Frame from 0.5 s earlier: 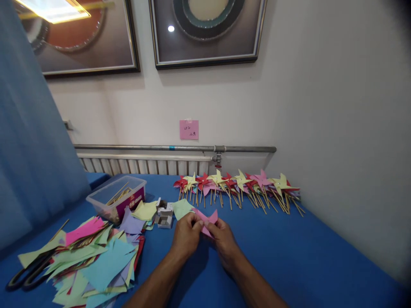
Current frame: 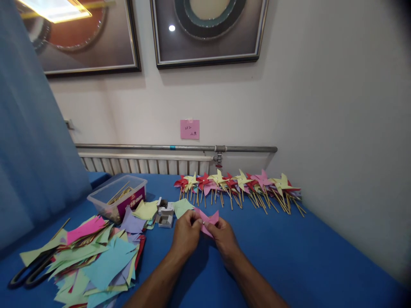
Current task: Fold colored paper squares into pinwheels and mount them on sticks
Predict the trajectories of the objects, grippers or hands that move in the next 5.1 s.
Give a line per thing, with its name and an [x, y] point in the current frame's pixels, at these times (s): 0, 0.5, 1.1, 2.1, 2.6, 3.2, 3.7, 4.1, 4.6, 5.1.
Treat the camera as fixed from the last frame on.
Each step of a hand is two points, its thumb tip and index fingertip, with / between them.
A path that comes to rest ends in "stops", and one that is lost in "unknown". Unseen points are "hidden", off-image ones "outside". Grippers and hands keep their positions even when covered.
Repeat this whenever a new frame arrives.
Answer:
left hand: [200, 219]/[200, 222] [204, 224]/[197, 226] [204, 223]/[199, 225] [203, 225]/[200, 226] [204, 224]/[199, 228] [203, 226]/[201, 227] [203, 225]/[198, 228] [204, 227]/[199, 229] [205, 227]/[198, 229] [204, 222]/[197, 227]

